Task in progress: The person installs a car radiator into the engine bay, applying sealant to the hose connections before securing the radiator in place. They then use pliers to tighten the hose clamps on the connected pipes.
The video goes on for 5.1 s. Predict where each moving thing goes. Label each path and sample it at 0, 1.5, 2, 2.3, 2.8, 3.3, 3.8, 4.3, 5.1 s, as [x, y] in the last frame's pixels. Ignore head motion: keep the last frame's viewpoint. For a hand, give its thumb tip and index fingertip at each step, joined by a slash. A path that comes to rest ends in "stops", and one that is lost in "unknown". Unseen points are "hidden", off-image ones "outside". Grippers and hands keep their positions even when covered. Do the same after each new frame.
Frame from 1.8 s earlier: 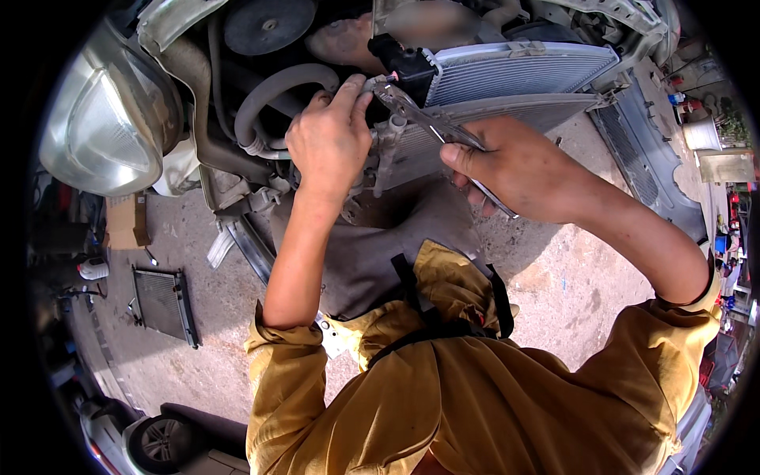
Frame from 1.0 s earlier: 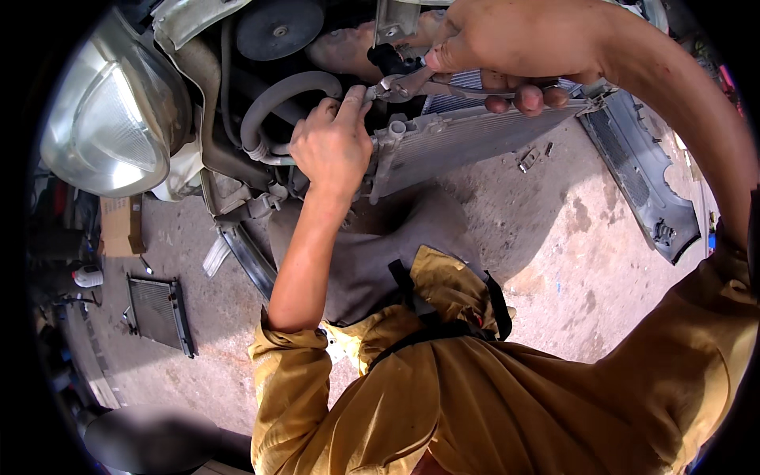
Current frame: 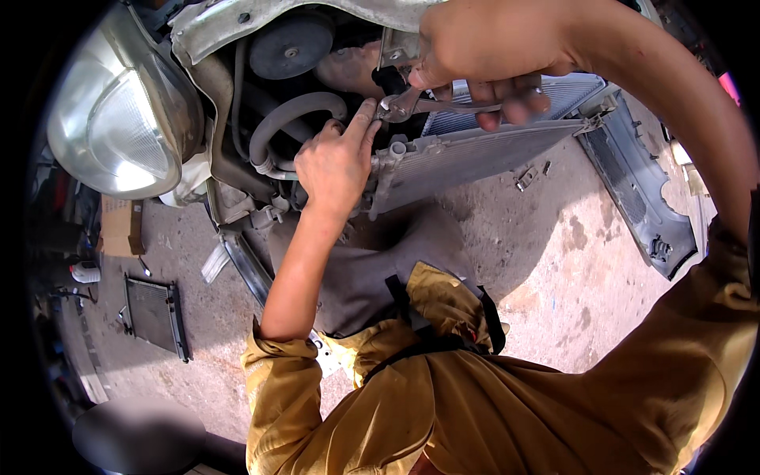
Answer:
metal slip-joint pliers: [432, 100] [442, 235] [455, 183] [481, 134] [449, 99] [448, 101] [449, 106] [434, 108] [452, 123]
thin beige rubber hose: hidden [351, 125] [327, 144] [327, 144] [327, 144] [303, 160] hidden hidden hidden
left hand: [373, 124]/[369, 105] [354, 138]/[347, 120] [417, 165]/[441, 167] [430, 123]/[475, 127] [417, 123]/[446, 122] [363, 128]/[364, 109] [363, 126]/[364, 109] [362, 126]/[369, 107] [370, 123]/[365, 107]
right hand: [423, 74]/[441, 98] [476, 248]/[461, 247] [528, 189]/[493, 173] [585, 142]/[539, 101] [535, 98]/[520, 41] [525, 105]/[513, 43] [543, 96]/[498, 67] [522, 216]/[460, 180] [538, 174]/[483, 141]

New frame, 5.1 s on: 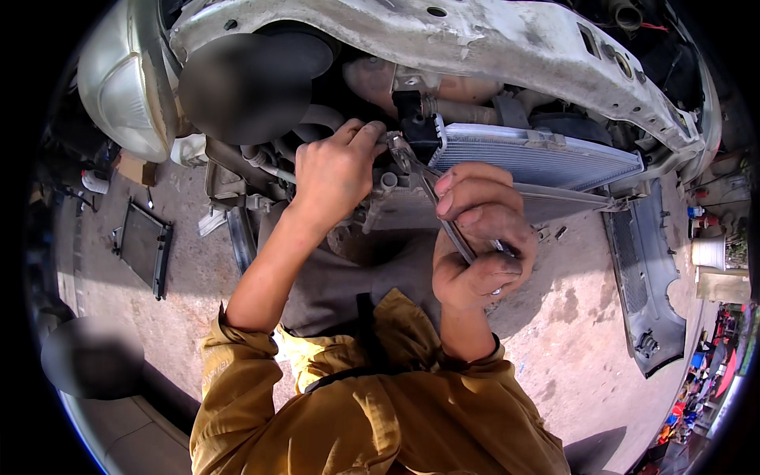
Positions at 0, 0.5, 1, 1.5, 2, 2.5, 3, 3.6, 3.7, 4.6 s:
metal slip-joint pliers: [427, 184] [406, 171] [414, 161] [415, 162] [415, 164] [416, 163] [432, 175] [396, 183] [403, 183] [424, 191]
right hand: [501, 274]/[462, 211] [479, 301]/[446, 248] [491, 309]/[444, 247] [480, 322]/[438, 256] [451, 322]/[426, 262] [459, 317]/[422, 249] [554, 314]/[506, 163] [421, 360]/[376, 253] [443, 356]/[407, 246] [493, 332]/[473, 223]

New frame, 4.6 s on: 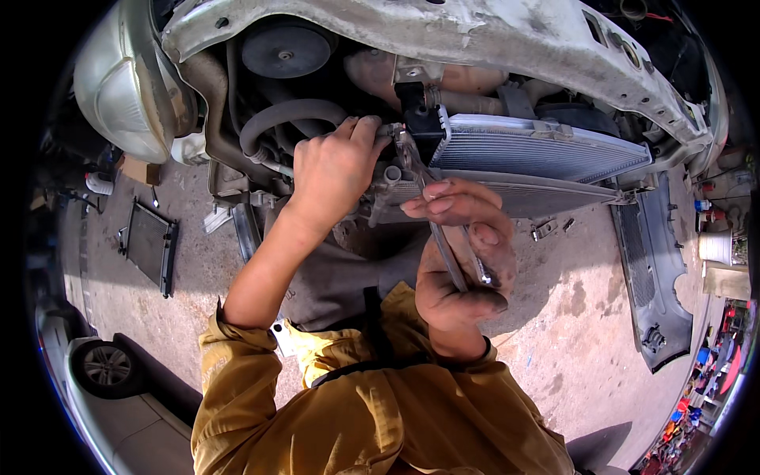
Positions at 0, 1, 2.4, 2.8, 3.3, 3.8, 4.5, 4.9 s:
metal slip-joint pliers: [425, 184] [417, 180] [453, 174] [453, 175] [433, 170] [514, 228] [504, 298] [489, 313]
thin beige rubber hose: hidden hidden hidden hidden hidden [392, 129] [362, 115] hidden
left hand: [380, 138]/[371, 125] [384, 137]/[379, 125] [374, 138]/[378, 122] [372, 138]/[376, 123] [376, 137]/[383, 122] [385, 135]/[382, 128] [374, 125]/[369, 110] [361, 116]/[355, 101]
right hand: [498, 329]/[477, 218] [529, 309]/[465, 208] [573, 294]/[544, 182] [581, 286]/[546, 182] [550, 295]/[521, 192] [635, 319]/[622, 298] [515, 293]/[499, 297] [485, 305]/[474, 312]

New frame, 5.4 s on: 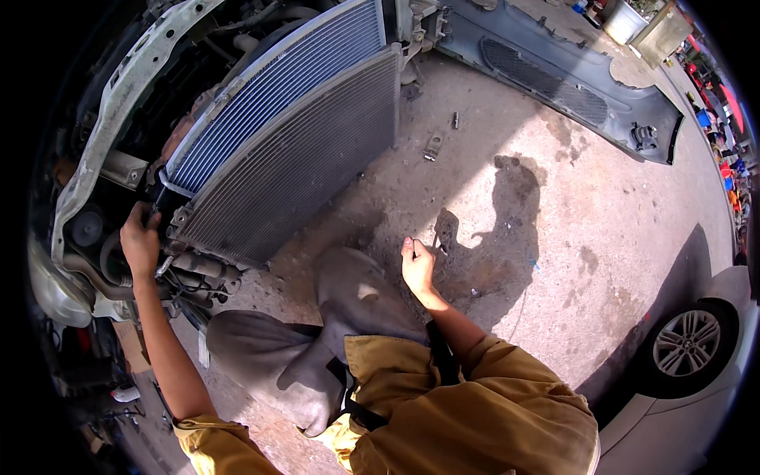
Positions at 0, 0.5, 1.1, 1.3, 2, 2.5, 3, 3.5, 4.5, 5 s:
metal slip-joint pliers: [427, 247] [403, 268] [424, 278] [431, 281] [187, 232] [180, 223] [171, 224] stops
thin beige rubber hose: hidden hidden [165, 196] [162, 206] [154, 244] [154, 244] [149, 256] [166, 209] stops
left hand: [154, 215]/[146, 212] [161, 213]/[153, 207] [162, 209]/[156, 195] [159, 216]/[154, 207] [169, 228]/[198, 225] [163, 221]/[196, 221] [150, 233]/[141, 221] [161, 222]/[155, 210] stops
right hand: [404, 239]/[408, 253] [403, 255]/[404, 262] [440, 306]/[437, 302] [429, 303]/[434, 303] [186, 251]/[205, 257] [173, 233]/[198, 236] [167, 238]/[189, 236] [166, 240]/[189, 234] [174, 240]/[189, 240] [174, 240]/[192, 242]

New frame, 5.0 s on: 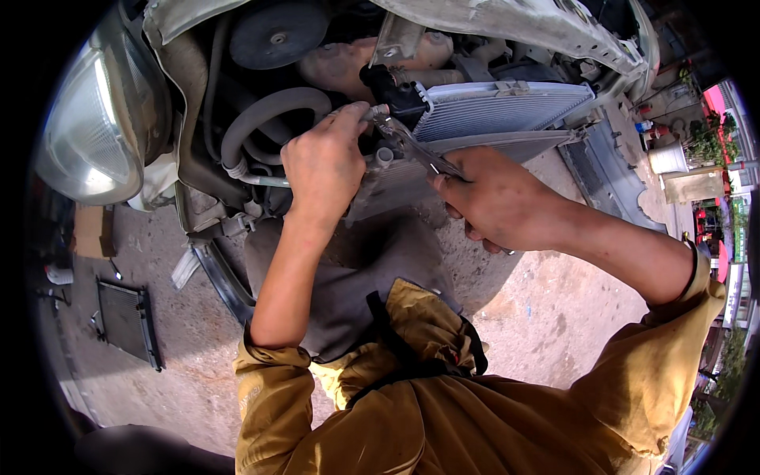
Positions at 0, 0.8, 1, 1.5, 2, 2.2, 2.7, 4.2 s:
metal slip-joint pliers: [430, 162] [428, 159] [428, 165] [454, 286] [439, 288] [443, 287] hidden [411, 285]
thin beige rubber hose: [368, 115] [367, 114] [366, 113] [341, 134] stops
left hand: [357, 124]/[361, 105] [354, 121]/[364, 103] [357, 121]/[362, 102] [339, 166]/[341, 143] [317, 270]/[309, 258] [449, 190]/[461, 173] [490, 113]/[492, 73] [485, 129]/[469, 80]
right hand: [431, 181]/[457, 201] [432, 178]/[452, 198] [433, 186]/[443, 197] [463, 290]/[448, 294] [440, 302]/[440, 302] [445, 301]/[446, 302] [437, 298]/[441, 300] [414, 307]/[421, 309]

